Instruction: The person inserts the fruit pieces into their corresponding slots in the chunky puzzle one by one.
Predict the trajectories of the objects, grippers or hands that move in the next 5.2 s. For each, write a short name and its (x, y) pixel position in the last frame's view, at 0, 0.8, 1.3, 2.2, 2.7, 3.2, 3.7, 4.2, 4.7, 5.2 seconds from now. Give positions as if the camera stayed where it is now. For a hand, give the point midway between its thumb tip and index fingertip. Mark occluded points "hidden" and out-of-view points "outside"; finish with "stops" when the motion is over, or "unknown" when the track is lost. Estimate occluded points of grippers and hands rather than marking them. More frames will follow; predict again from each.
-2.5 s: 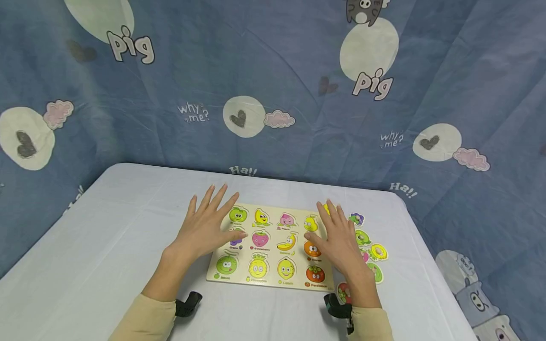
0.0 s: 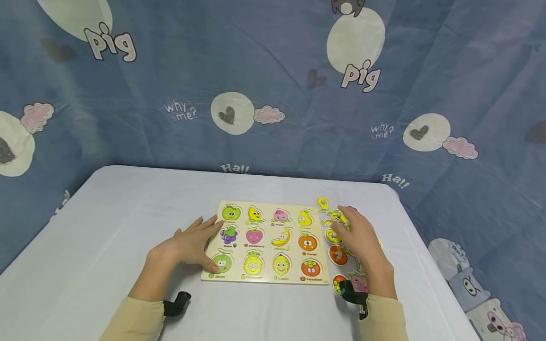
green apple puzzle piece: hidden (352, 229) (353, 228) (353, 228) (353, 226) (350, 223) (343, 221) (329, 218) (320, 216) (308, 218)
right hand: (327, 214) (341, 225) (343, 227) (346, 229) (346, 226) (342, 224) (336, 223) (324, 220) (314, 218) (305, 219)

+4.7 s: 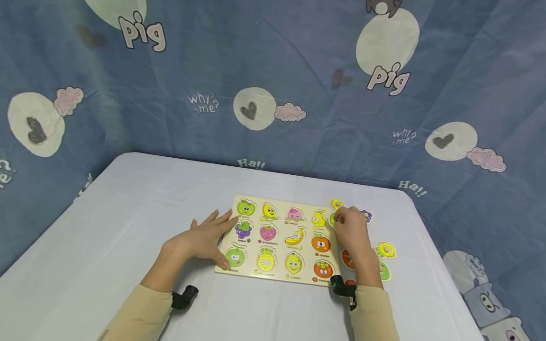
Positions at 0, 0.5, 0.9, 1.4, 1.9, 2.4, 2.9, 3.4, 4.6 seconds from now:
green apple puzzle piece: (335, 219) (323, 219) (314, 222) (301, 222) (291, 221) (281, 218) (271, 213) (266, 212) (249, 210)
right hand: (328, 219) (319, 220) (307, 221) (294, 222) (284, 222) (273, 218) (264, 213) (257, 211) (242, 209)

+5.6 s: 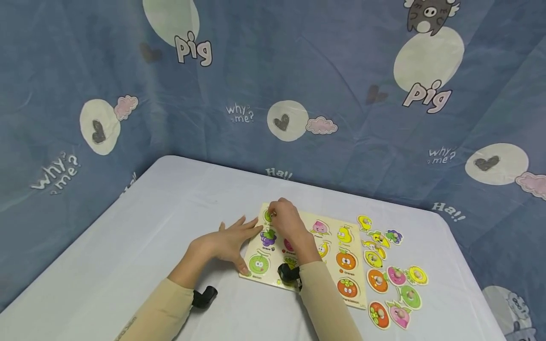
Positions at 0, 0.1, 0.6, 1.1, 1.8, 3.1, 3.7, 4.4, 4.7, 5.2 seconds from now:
right hand: (263, 215) (263, 215) (263, 215) (268, 218) (276, 217) (307, 212) (325, 217) (343, 223) (351, 226) (362, 234)

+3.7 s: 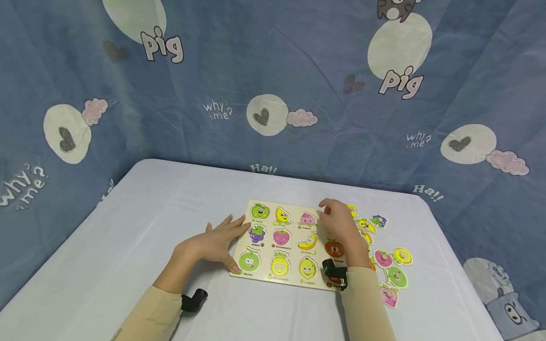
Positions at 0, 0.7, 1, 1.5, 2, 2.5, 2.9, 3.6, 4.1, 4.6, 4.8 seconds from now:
yellow banana puzzle piece: (367, 236) (367, 236) (367, 236) (367, 236) (359, 232) (358, 231) (356, 225) (346, 228) (337, 226) (330, 229) (326, 230)
right hand: (311, 209) (329, 214) (337, 215) (347, 223) (351, 230) (352, 231) (349, 224) (339, 223) (332, 225) (322, 226) (319, 228)

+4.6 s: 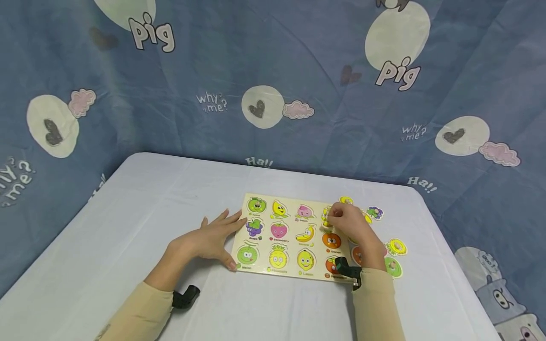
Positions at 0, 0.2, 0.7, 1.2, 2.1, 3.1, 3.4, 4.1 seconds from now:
yellow banana puzzle piece: (328, 223) (324, 224) (317, 227) (312, 230) (306, 234) stops
right hand: (319, 219) (316, 221) (310, 225) (305, 228) (298, 233) (296, 234) (297, 233) (303, 227)

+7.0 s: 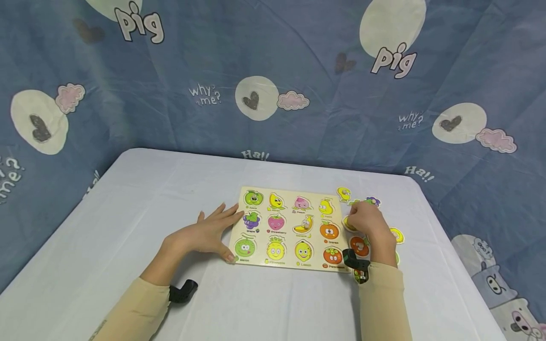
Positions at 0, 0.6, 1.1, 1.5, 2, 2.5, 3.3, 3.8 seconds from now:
yellow lemon puzzle piece: (350, 224) (340, 225) (326, 231) (318, 237) (311, 245) (304, 248) stops
right hand: (343, 221) (336, 222) (319, 230) (312, 236) (306, 244) (298, 248) (297, 248) (294, 244)

